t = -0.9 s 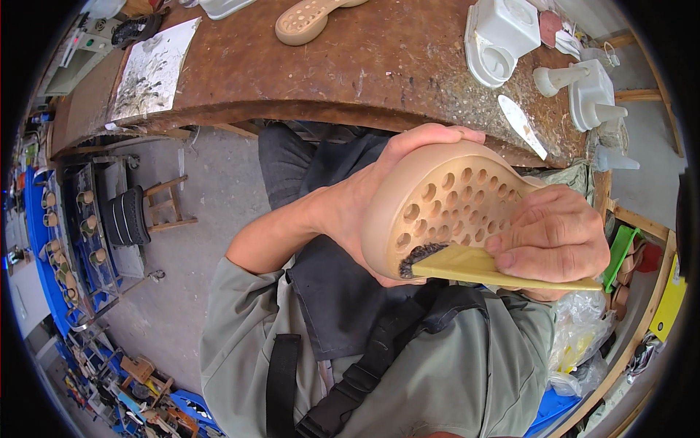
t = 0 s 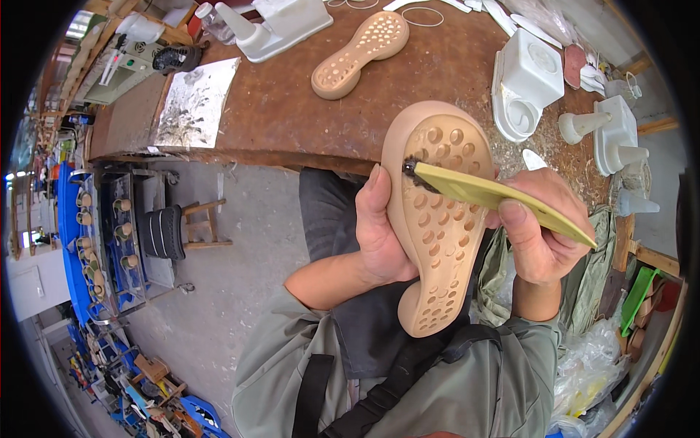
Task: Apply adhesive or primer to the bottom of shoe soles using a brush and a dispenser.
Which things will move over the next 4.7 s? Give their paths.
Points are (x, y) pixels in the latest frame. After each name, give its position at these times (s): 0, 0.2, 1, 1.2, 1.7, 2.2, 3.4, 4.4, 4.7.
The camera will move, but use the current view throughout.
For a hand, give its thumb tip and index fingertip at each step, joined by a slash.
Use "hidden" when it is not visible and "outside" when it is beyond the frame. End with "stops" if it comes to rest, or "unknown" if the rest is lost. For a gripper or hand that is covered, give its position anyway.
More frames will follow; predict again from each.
tan perforated shoe sole: (440, 219) (444, 221) (462, 223) (443, 226) (449, 181) (452, 162) (494, 168) (426, 217) (435, 234)
yellow glue brush: (498, 197) (498, 216) (536, 199) (522, 226) (538, 136) (537, 136) (538, 214) (452, 337) (441, 359)
left hand: (357, 163)/(453, 142) (369, 158)/(468, 141) (404, 156)/(486, 155) (389, 164)/(465, 163) (434, 183)/(459, 185) (439, 155)/(458, 162) (466, 172)/(503, 186) (382, 175)/(455, 180) (403, 191)/(470, 203)
right hand: (496, 202)/(503, 183) (494, 224)/(504, 204) (534, 218)/(542, 194) (533, 223)/(536, 206) (539, 136)/(539, 131) (538, 133)/(533, 133) (543, 218)/(546, 203) (449, 346)/(462, 330) (438, 363)/(446, 350)

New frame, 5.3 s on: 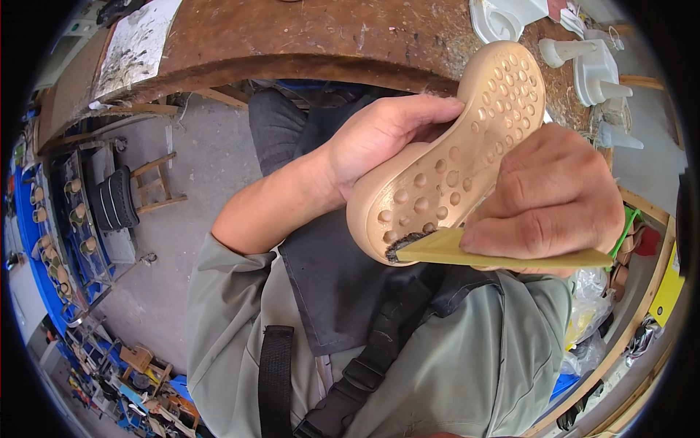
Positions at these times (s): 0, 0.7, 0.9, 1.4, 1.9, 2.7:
tan perforated shoe sole: (459, 159) (446, 172) (445, 163) (455, 85) (434, 76) (386, 20)
yellow glue brush: (492, 252) (534, 207) (549, 165) (574, 63) (590, 36) (548, 74)
left hand: (445, 99)/(483, 120) (451, 122)/(473, 150) (443, 119)/(471, 155) (407, 78)/(451, 86) (370, 73)/(447, 90) (386, 79)/(333, 24)
right hand: (487, 250)/(475, 233) (528, 213)/(506, 195) (567, 182)/(535, 165) (565, 83)/(566, 63) (613, 60)/(599, 36) (561, 81)/(553, 69)

